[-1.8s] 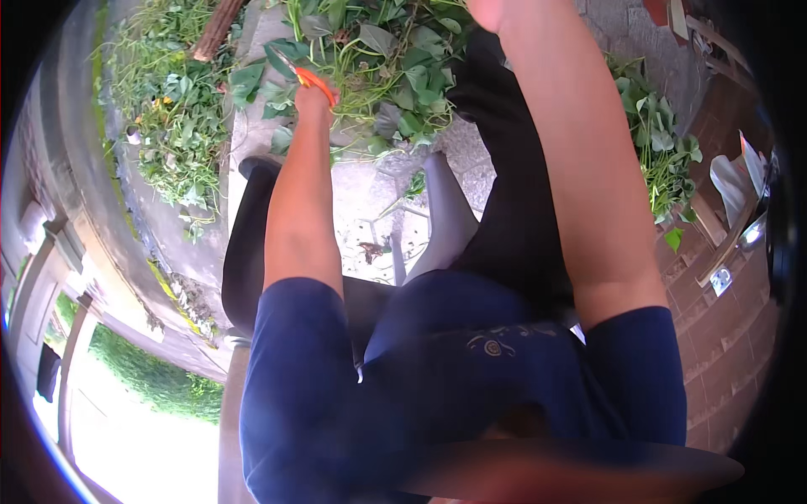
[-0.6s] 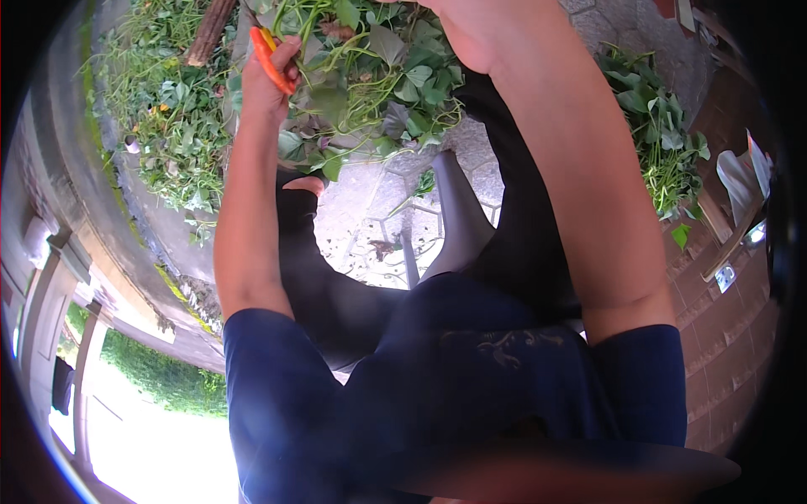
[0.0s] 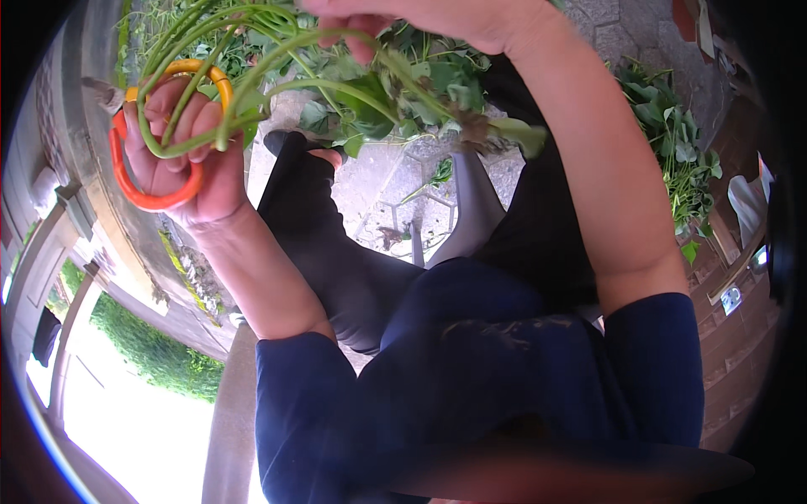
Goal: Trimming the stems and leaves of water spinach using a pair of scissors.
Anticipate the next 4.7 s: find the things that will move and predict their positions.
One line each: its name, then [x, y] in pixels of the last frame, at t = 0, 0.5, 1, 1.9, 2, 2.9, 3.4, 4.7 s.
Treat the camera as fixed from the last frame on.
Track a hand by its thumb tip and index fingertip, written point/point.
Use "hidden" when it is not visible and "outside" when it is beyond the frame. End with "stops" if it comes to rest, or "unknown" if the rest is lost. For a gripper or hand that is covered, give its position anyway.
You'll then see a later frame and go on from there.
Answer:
scissors with orange and yellow handles: [141, 116] [148, 127] [118, 175] [120, 169] [118, 173] [115, 195] [182, 145] [134, 159]
bunch of long leafy water spinach stems: [277, 44] [248, 80] [223, 47] [262, 9] [251, 10] [223, 72] [250, 145] [254, 97]
left hand: [124, 110]/[142, 97] [112, 109]/[126, 108] [124, 236]/[138, 216] [113, 182]/[114, 183] [109, 183]/[111, 183] [119, 223]/[113, 142] [161, 112]/[215, 72] [190, 140]/[175, 87]
right hand: [297, 4]/[331, 45] [243, 59]/[265, 56] outside outside outside outside [206, 113]/[163, 83] outside

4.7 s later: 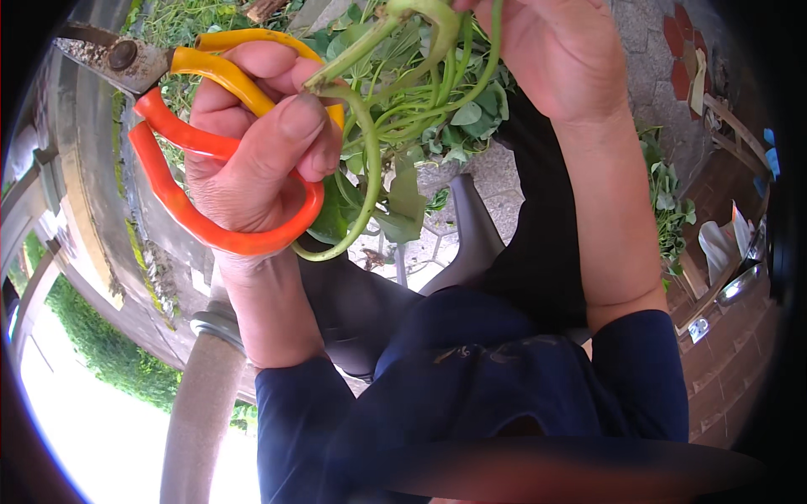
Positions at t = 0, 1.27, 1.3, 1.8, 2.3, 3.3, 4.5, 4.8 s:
scissors with orange and yellow handles: [187, 103] [326, 192] [326, 193] [328, 183] [327, 176] [144, 175] [168, 125] [183, 108]
bunch of long leafy water spinach stems: [410, 82] outside outside outside outside [272, 89] [355, 107] [405, 93]
left hand: [287, 102]/[279, 29] [365, 252]/[362, 185] [368, 251]/[367, 185] [368, 251]/[376, 197] [373, 222]/[375, 195] [150, 141]/[158, 133] [185, 120]/[222, 55] [223, 89]/[240, 47]
right hand: outside [553, 13]/outside [551, 16]/outside [482, 25]/outside [434, 14]/outside [287, 45]/[279, 41] [328, 93]/[339, 77] outside

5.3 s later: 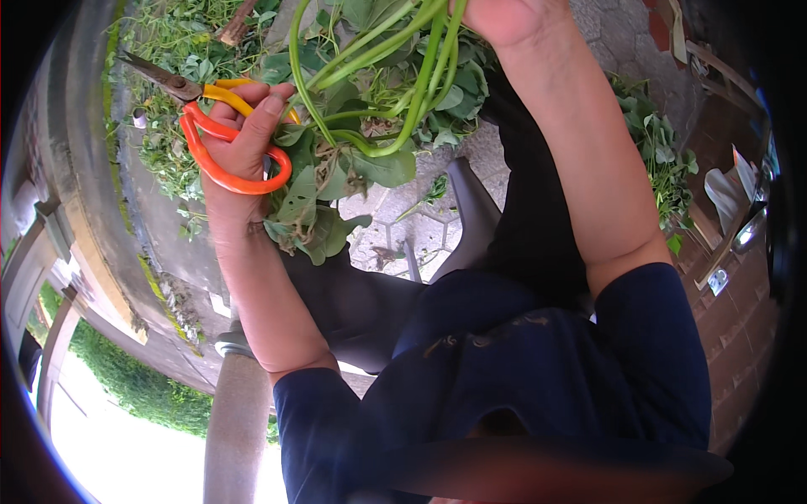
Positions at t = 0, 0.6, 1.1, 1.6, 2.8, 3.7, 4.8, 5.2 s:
scissors with orange and yellow handles: [208, 107] [163, 142] [139, 175] [233, 99] [147, 167] [302, 85] [299, 79] [261, 94]
bunch of long leafy water spinach stems: [378, 82] [377, 117] [379, 63] [371, 60] [386, 30] [406, 45] [375, 39] [354, 27]
left hand: [272, 97]/[263, 87] [199, 115]/[205, 99] [156, 140]/[165, 128] [329, 93]/[291, 86] [167, 123]/[165, 115] [345, 106]/[341, 96] [345, 97]/[327, 78] [286, 70]/[309, 72]

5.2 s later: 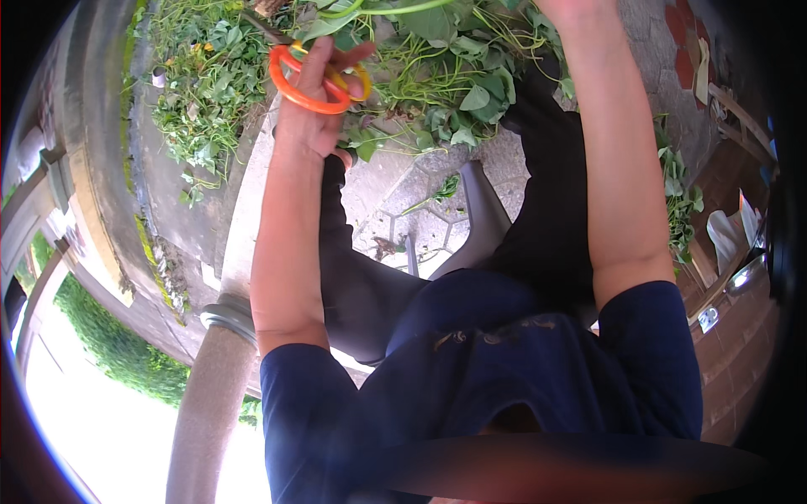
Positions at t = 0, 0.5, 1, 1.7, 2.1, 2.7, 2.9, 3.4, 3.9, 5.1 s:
scissors with orange and yellow handles: [300, 60] [220, 79] [182, 112] [239, 95] [209, 91] [309, 127] [275, 150] [336, 185] [330, 211] [272, 112]
bunch of long leafy water spinach stems: [397, 15] [401, 19] [394, 0] outside [409, 4] [548, 13] [694, 94] [664, 206] [634, 186] hidden
left hand: [330, 41]/[351, 48] [230, 44]/[239, 35] [189, 78]/[195, 62] [242, 60]/[278, 47] [217, 69]/[223, 55] [344, 106]/[354, 89] [296, 129]/[319, 117] [363, 169]/[369, 163] [352, 185]/[365, 177] [299, 101]/[306, 104]

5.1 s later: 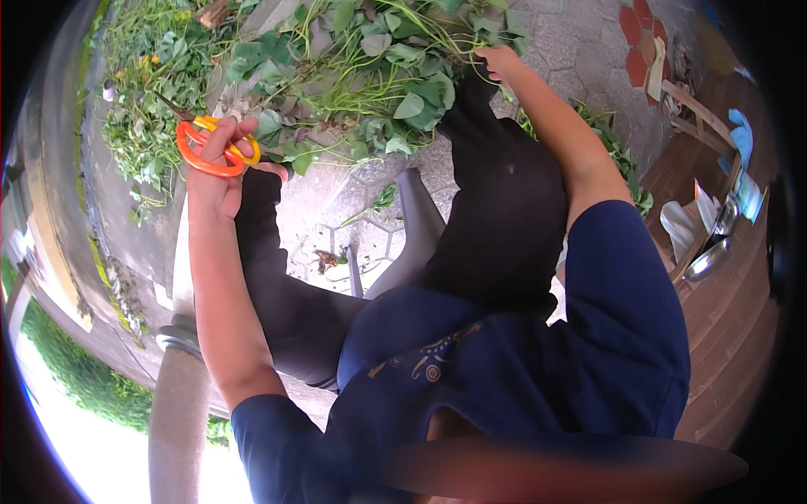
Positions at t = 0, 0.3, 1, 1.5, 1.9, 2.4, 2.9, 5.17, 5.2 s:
scissors with orange and yellow handles: [202, 132] [198, 135] [196, 111] [140, 122] [117, 157] [130, 152] [136, 149] [93, 208] [94, 210]
short branched water spinach sprig: [454, 40] [443, 44] outside [226, 54] [263, 87] [254, 108] [250, 141] [206, 129] [205, 134]
left hand: [227, 120]/[234, 123] [225, 124]/[234, 122] [225, 95]/[236, 99] [182, 95]/[187, 101] [182, 124]/[169, 88] [176, 131]/[161, 103] [142, 155]/[145, 118] [121, 167]/[119, 131] [133, 167]/[125, 126]
right hand: [473, 53]/[481, 56] [462, 39]/[464, 44] outside [312, 15]/outside [274, 71]/[263, 51] [270, 92]/[259, 84] [283, 79]/[269, 118] [256, 129]/[234, 118] [254, 134]/[232, 124]

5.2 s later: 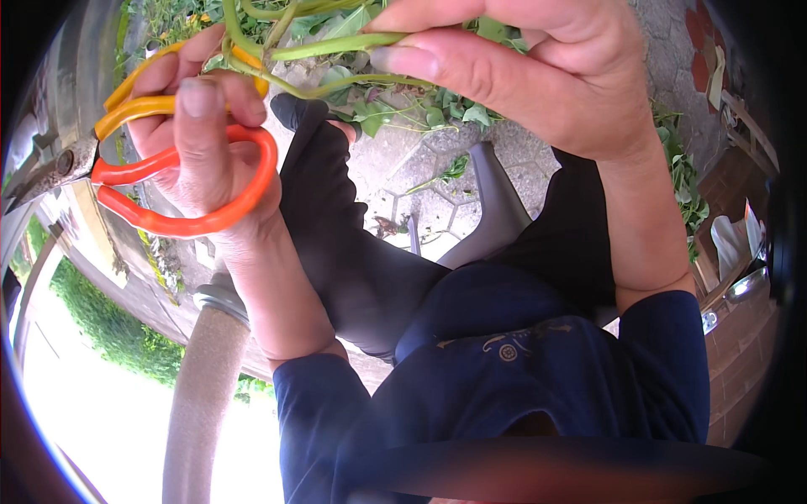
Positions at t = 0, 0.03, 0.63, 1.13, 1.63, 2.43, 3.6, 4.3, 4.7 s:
scissors with orange and yellow handles: [132, 149] [133, 150] [141, 137] [164, 102] [148, 129] [149, 133] [167, 101] [343, 147] [352, 113]
short branched water spinach sprig: [315, 50] [315, 55] [335, 73] [328, 52] [325, 53] [337, 92] [363, 68] outside outside
left hand: [180, 92]/[177, 54] [201, 88]/[188, 45] [255, 68]/[213, 47] [223, 67]/[226, 52] [238, 85]/[200, 42] [242, 102]/[194, 64] [199, 63]/[221, 51] [382, 226]/[407, 168] [383, 163]/[380, 99]
right hand: [416, 50]/[395, 26] [411, 56]/[389, 33] [392, 84]/[384, 67] [434, 61]/[406, 40] [429, 58]/[398, 38] [428, 97]/[409, 78] [464, 59]/[446, 40] outside outside

